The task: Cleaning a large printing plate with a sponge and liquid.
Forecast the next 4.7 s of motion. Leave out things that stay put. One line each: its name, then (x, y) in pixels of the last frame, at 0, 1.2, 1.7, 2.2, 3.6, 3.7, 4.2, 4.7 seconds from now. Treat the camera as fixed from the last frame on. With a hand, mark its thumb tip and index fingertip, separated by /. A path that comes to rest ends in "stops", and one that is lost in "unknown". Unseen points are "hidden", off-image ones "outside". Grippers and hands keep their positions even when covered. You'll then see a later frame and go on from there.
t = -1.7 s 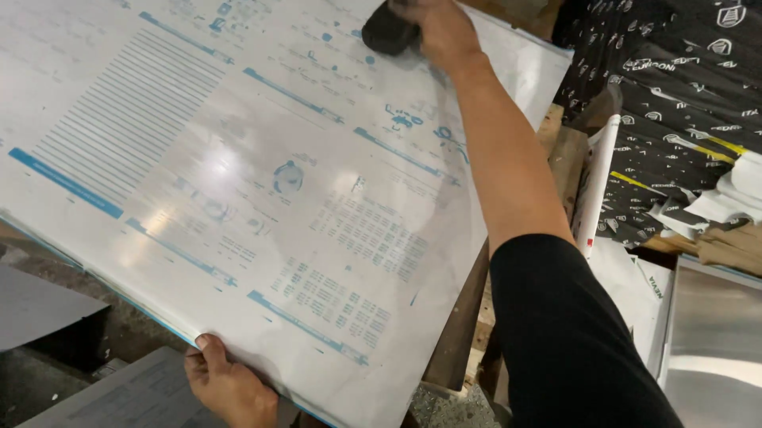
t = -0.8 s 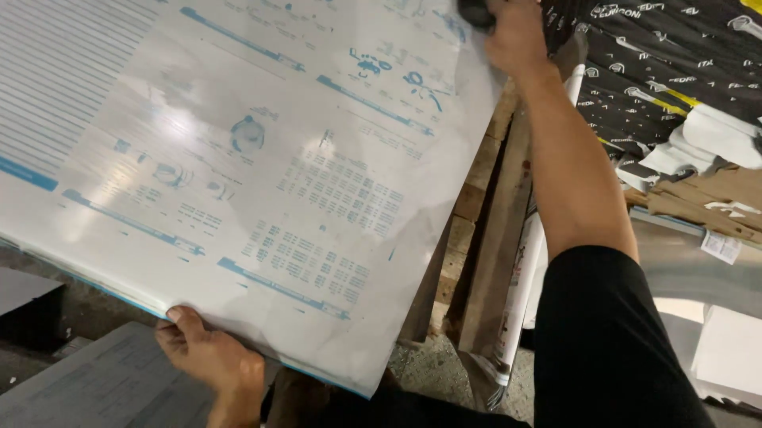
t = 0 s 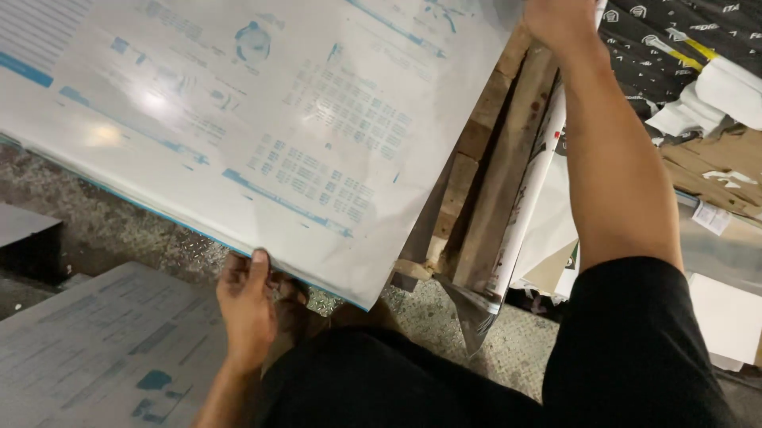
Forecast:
black sponge: hidden (362, 291) (375, 187) (412, 188) (322, 165) (386, 211) (170, 187) (386, 290)
left hand: (245, 249)/(249, 241) (269, 259)/(276, 263) (249, 253)/(255, 253) (251, 261)/(261, 249) (225, 247)/(228, 252) (231, 246)/(233, 250) (224, 251)/(238, 248) (225, 249)/(239, 245)
right hand: (521, 1)/outside (393, 311)/(359, 281) (392, 219)/(371, 184) (433, 229)/(426, 181) (346, 191)/(329, 178) (415, 232)/(391, 219) (232, 193)/(164, 173) (414, 289)/(364, 291)

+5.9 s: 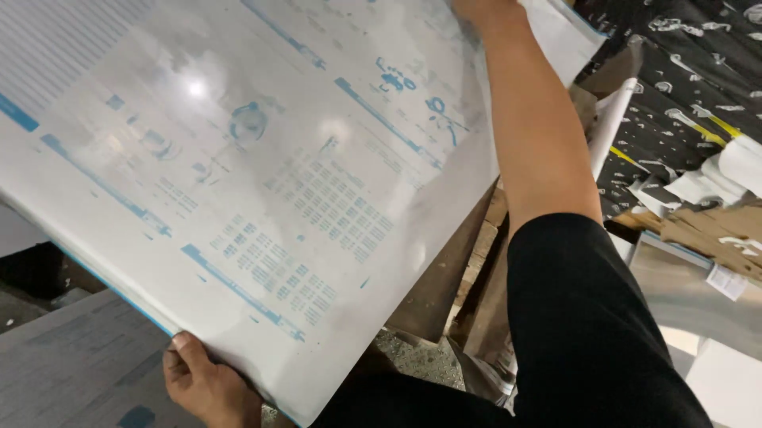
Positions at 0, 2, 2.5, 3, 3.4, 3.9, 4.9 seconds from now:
black sponge: hidden hidden (526, 140) (451, 197) (385, 248) (479, 75) outside
left hand: (181, 333)/(197, 325) (188, 323)/(205, 319) (188, 324)/(207, 319) (184, 327)/(201, 316) (170, 331)/(190, 327) (166, 325)/(191, 327) (135, 342)/(153, 326)

